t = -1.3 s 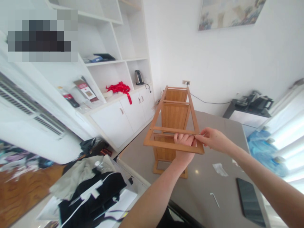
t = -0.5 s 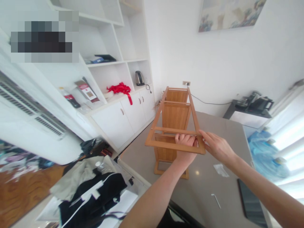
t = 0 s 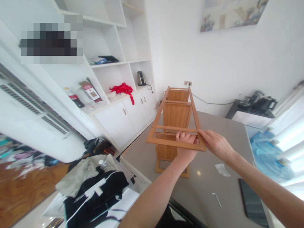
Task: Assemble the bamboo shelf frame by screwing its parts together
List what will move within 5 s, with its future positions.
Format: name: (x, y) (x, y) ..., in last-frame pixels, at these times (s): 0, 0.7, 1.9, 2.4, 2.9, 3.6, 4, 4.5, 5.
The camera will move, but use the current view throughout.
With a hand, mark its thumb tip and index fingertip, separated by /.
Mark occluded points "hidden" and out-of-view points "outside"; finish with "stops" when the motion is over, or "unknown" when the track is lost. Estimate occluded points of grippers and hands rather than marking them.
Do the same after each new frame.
silver hex key: (217, 199) (217, 199) (217, 199) (217, 199) (217, 199) (217, 199) (217, 199) (218, 199) (213, 169)
left hand: (197, 140)/(197, 142) (197, 140)/(197, 142) (202, 146)/(201, 147) (202, 144)/(201, 147) (207, 144)/(204, 144) (203, 152)/(203, 141) (205, 170)/(205, 173) (208, 134)/(209, 137) (205, 133)/(208, 135)
right hand: (205, 141)/(198, 132) (203, 140)/(198, 133) (209, 143)/(205, 140) (212, 141)/(207, 141) (211, 137)/(206, 138) (212, 138)/(205, 138) (212, 135)/(204, 131) (223, 194)/(219, 192) (221, 179)/(220, 183)

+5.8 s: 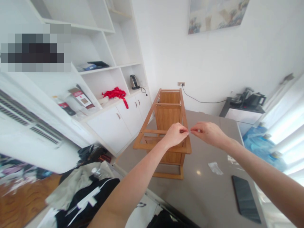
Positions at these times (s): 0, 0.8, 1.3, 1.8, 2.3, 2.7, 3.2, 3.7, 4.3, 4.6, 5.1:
silver hex key: (190, 131) (188, 133) (187, 133) (194, 136) (190, 134) (188, 133) (185, 130) (183, 130) (195, 135) (192, 134) (187, 133)
left hand: (188, 133)/(189, 135) (182, 134)/(185, 133) (181, 135)/(184, 134) (183, 135)/(186, 137) (194, 140)/(189, 145) (182, 133)/(178, 137) (182, 131)/(179, 133) (181, 131)/(180, 133) (179, 126)/(179, 129) (195, 141)/(184, 146) (183, 135)/(179, 141)
right hand: (193, 131)/(192, 133) (190, 133)/(194, 136) (191, 133)/(194, 139) (188, 134)/(192, 137) (188, 135)/(191, 136) (186, 132)/(191, 138) (191, 131)/(184, 132) (188, 132)/(185, 134) (188, 134)/(192, 136) unknown

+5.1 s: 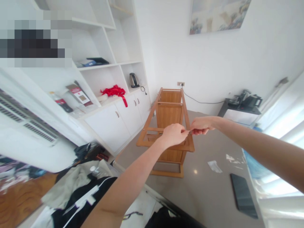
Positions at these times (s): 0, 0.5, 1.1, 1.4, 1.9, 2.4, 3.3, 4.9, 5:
black smartphone: (243, 195) (243, 195) (243, 195) (243, 195) (243, 195) (243, 195) (243, 195) (250, 191) (250, 191)
left hand: (189, 132)/(184, 139) (187, 129)/(186, 129) (181, 126)/(182, 129) (185, 133)/(185, 137) (189, 138)/(186, 142) (186, 126)/(189, 126) (195, 138)/(189, 143) (191, 126)/(190, 125) (191, 126)/(190, 125)
right hand: (191, 132)/(195, 135) (195, 127)/(189, 129) (193, 130)/(195, 134) (191, 134)/(191, 135) (186, 133)/(192, 136) (195, 127)/(191, 130) (190, 133)/(190, 135) (237, 189)/(252, 193) (237, 188)/(255, 193)

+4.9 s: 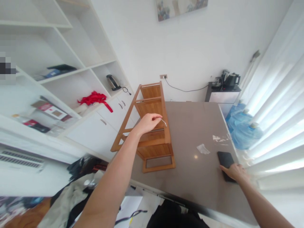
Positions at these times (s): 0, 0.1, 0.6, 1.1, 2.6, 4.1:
silver hex key: (163, 122) (164, 122) (164, 122) (164, 121) (164, 121) (159, 126)
black smartphone: (228, 165) (228, 165) (214, 163) (206, 161) (206, 157) (215, 171)
left hand: (161, 120)/(162, 119) (161, 120)/(163, 119) (162, 119)/(163, 118) (162, 119)/(165, 117) (163, 120)/(165, 118) (149, 126)/(153, 129)
right hand: (221, 166)/(235, 165) (221, 165)/(237, 165) (208, 163)/(221, 163) (216, 168)/(209, 161) (201, 161)/(210, 152) (161, 124)/(160, 127)

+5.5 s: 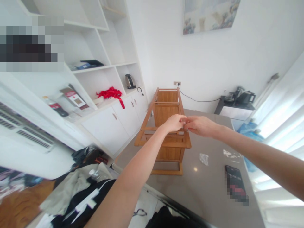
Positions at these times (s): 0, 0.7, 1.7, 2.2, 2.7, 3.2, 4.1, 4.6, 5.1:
silver hex key: (186, 127) (186, 131) (181, 132) (182, 130) (157, 128) (141, 134) (141, 134) (141, 133) (144, 129)
left hand: (184, 123)/(188, 122) (180, 131)/(182, 133) (151, 118)/(153, 118) (145, 127)/(146, 126) (139, 132)/(142, 132) (138, 135)/(140, 132) stops
right hand: (190, 129)/(187, 132) (190, 131)/(186, 135) (188, 129)/(186, 133) (188, 127)/(184, 130) (159, 124)/(158, 121) (140, 132)/(138, 133) (140, 133)/(136, 134) (139, 133)/(137, 133) (141, 131)/(145, 129)

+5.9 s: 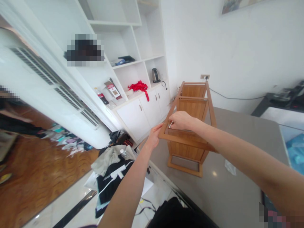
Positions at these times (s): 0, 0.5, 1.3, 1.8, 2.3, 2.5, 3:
silver hex key: (171, 125) (171, 124) (171, 124) (171, 124) (178, 126) stops
bamboo shelf frame: (190, 124) (190, 124) (190, 124) (191, 123) (196, 128) (198, 130) (199, 130)
right hand: (171, 125)/(173, 124) (172, 126)/(172, 124) (170, 125)/(172, 123) (171, 126)/(172, 124) (180, 129)/(181, 126) (180, 129)/(180, 126) (180, 128)/(179, 123)

